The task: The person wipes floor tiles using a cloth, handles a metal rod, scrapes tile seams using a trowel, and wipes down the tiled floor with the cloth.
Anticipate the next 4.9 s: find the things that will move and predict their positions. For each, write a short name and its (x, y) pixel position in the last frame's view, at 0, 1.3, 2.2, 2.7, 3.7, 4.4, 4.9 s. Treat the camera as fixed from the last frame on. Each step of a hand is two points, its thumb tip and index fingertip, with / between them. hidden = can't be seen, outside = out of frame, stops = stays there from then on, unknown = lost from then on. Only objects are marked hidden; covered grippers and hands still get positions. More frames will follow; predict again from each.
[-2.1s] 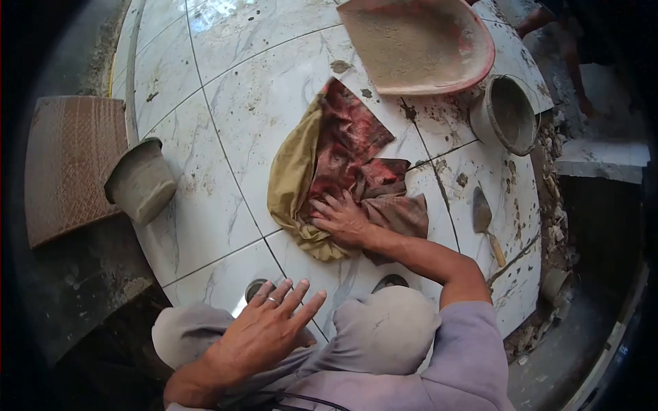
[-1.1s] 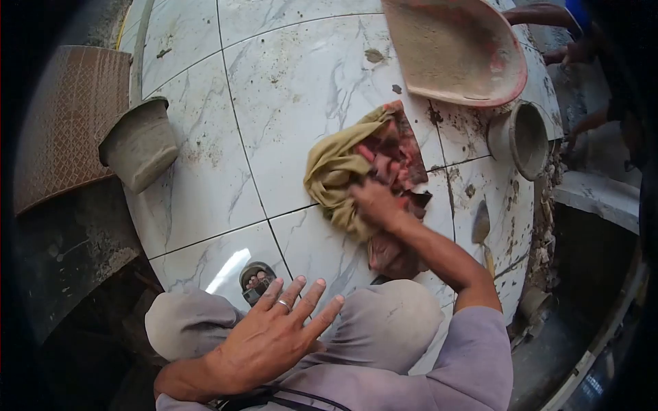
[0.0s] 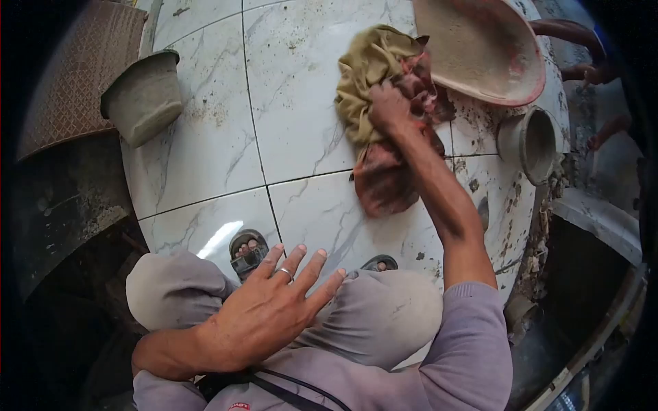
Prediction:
red and olive-yellow cloth: (391, 115) (376, 145) (382, 131) (305, 179) (396, 146) (384, 157) (405, 162)
right hand: (375, 109)/(374, 106) (365, 143)/(360, 133) (379, 116)/(379, 110) (276, 225)/(269, 215) (372, 128)/(373, 125) (363, 140)/(363, 139) (392, 143)/(391, 139)

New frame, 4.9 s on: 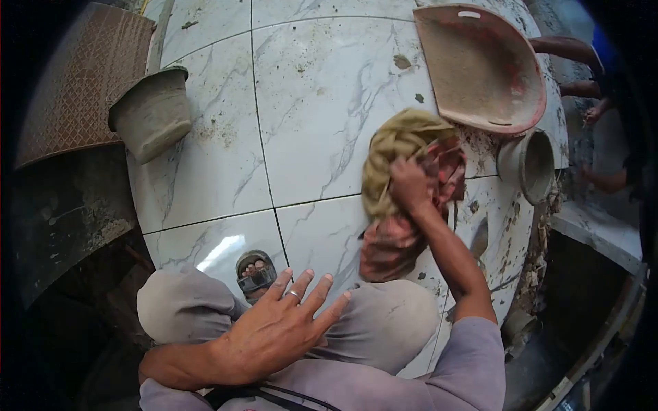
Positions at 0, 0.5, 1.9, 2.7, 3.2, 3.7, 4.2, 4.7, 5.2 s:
red and olive-yellow cloth: (409, 187) (407, 156) (389, 206) (433, 191) (429, 263) (429, 219) (424, 234) (421, 235) (431, 264)
left hand: (321, 337)/(344, 296) (329, 339)/(352, 299) (345, 329)/(367, 285) (347, 327)/(368, 281) (343, 348)/(371, 305) (347, 349)/(371, 306) (342, 338)/(369, 294) (355, 332)/(380, 289) (347, 349)/(371, 305)
right hand: (397, 169)/(396, 165) (400, 135)/(400, 130) (396, 214)/(399, 207) (457, 177)/(456, 174) (455, 273)/(457, 264) (452, 218)/(461, 217) (450, 225)/(454, 223) (448, 238)/(449, 238) (472, 269)/(474, 260)

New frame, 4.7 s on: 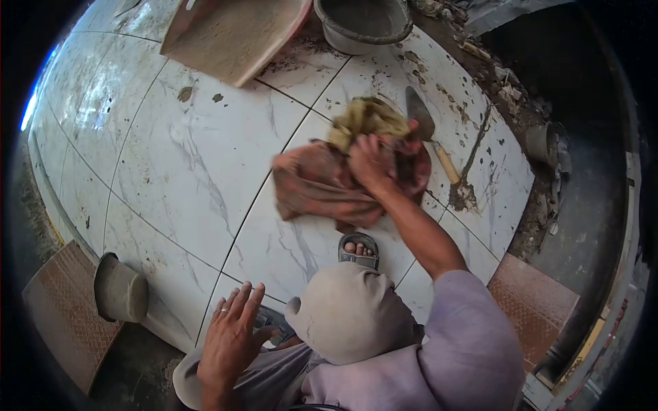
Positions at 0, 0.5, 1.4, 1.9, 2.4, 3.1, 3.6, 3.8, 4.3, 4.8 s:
red and olive-yellow cloth: (352, 170) (378, 184) (281, 222) (283, 216) stops
wooden-handled trowel: (428, 132) (428, 132) (428, 132) (404, 126) (350, 126) (414, 182) (457, 214) (466, 223) (470, 226) (519, 277)
left hand: (274, 335)/(259, 289) (279, 353)/(260, 309) (285, 331)/(270, 287) (266, 339)/(248, 290) (259, 364)/(241, 319) (250, 380)/(235, 337) (249, 376)/(238, 329) (249, 376)/(236, 330) (244, 372)/(231, 325) (253, 332)/(247, 283)
right hand: (354, 156)/(358, 154) (396, 160)/(394, 149) (287, 197)/(287, 179) (423, 160)/(430, 151) (379, 160)/(384, 148) (433, 215)/(436, 203) (474, 250)/(476, 237) (480, 257)/(483, 243) (486, 262)/(489, 248) (519, 297)/(526, 283)

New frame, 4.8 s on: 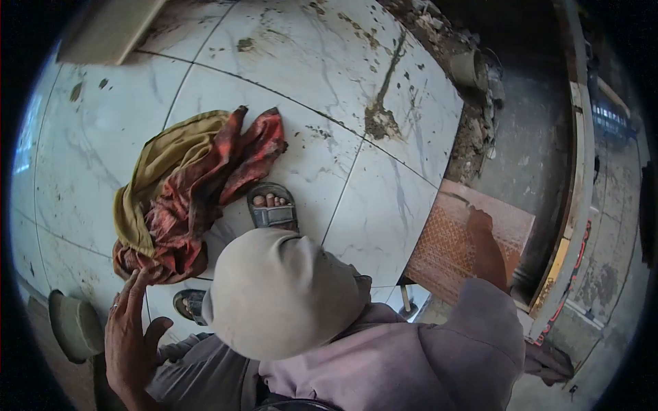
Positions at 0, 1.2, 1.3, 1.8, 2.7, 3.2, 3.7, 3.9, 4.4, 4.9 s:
wooden-handled trowel: (463, 201) (426, 167) (418, 157) (401, 189) (343, 286) (390, 165) (391, 206) (390, 221) (400, 297) (402, 296)
left hand: (166, 327)/(141, 272) (185, 146)/(163, 124) (185, 151)/(165, 125) (184, 158)/(168, 124) (185, 154)/(165, 124) (189, 161)/(164, 127) (188, 167)/(165, 130) (188, 161)/(164, 128) (175, 157)/(156, 126) (174, 157)/(155, 125)
right hand: (468, 222)/(472, 207) (439, 190)/(437, 190) (430, 185)/(427, 180) (403, 233)/(414, 218) (363, 290)/(365, 289) (411, 168)/(409, 158) (467, 133)/(468, 127) (410, 251)/(411, 237) (395, 305)/(389, 309) (396, 304)/(391, 308)

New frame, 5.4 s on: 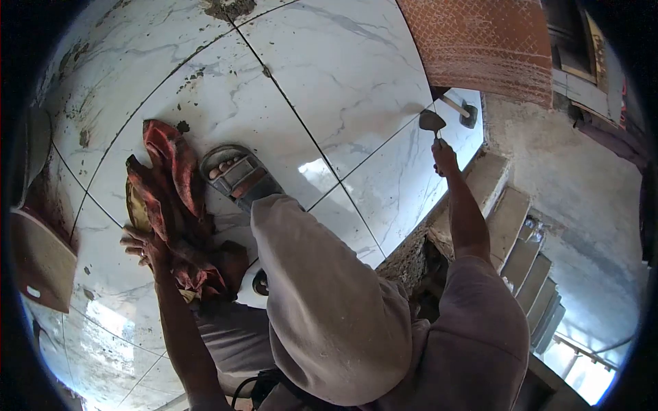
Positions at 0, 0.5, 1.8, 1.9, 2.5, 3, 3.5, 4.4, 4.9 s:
wooden-handled trowel: (434, 127) (367, 195) (395, 265) (400, 276) (394, 264) (377, 163) (236, 84) (205, 24) (106, 126)
right hand: (434, 143)/(434, 148) (374, 227)/(379, 217) (400, 282)/(397, 287) (402, 286)/(400, 293) (393, 275)/(393, 283) (378, 205)/(373, 201) (268, 116)/(269, 96) (244, 12)/(252, 8) (140, 116)/(133, 102)

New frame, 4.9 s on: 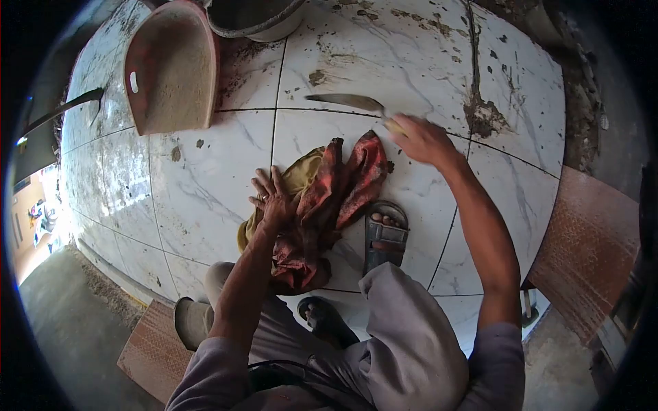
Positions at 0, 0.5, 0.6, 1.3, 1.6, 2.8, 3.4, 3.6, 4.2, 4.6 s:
wooden-handled trowel: (362, 106) (398, 95) (433, 103) (470, 148) (383, 152) (350, 141) (545, 164) (497, 170) (400, 106) (400, 106)
right hand: (393, 137)/(393, 120) (441, 98)/(434, 91) (475, 113)/(472, 106) (467, 192)/(468, 177) (390, 192)/(378, 181) (347, 221)/(340, 192) (518, 186)/(515, 191) (477, 202)/(474, 205) (417, 133)/(415, 142) (480, 123)/(479, 125)

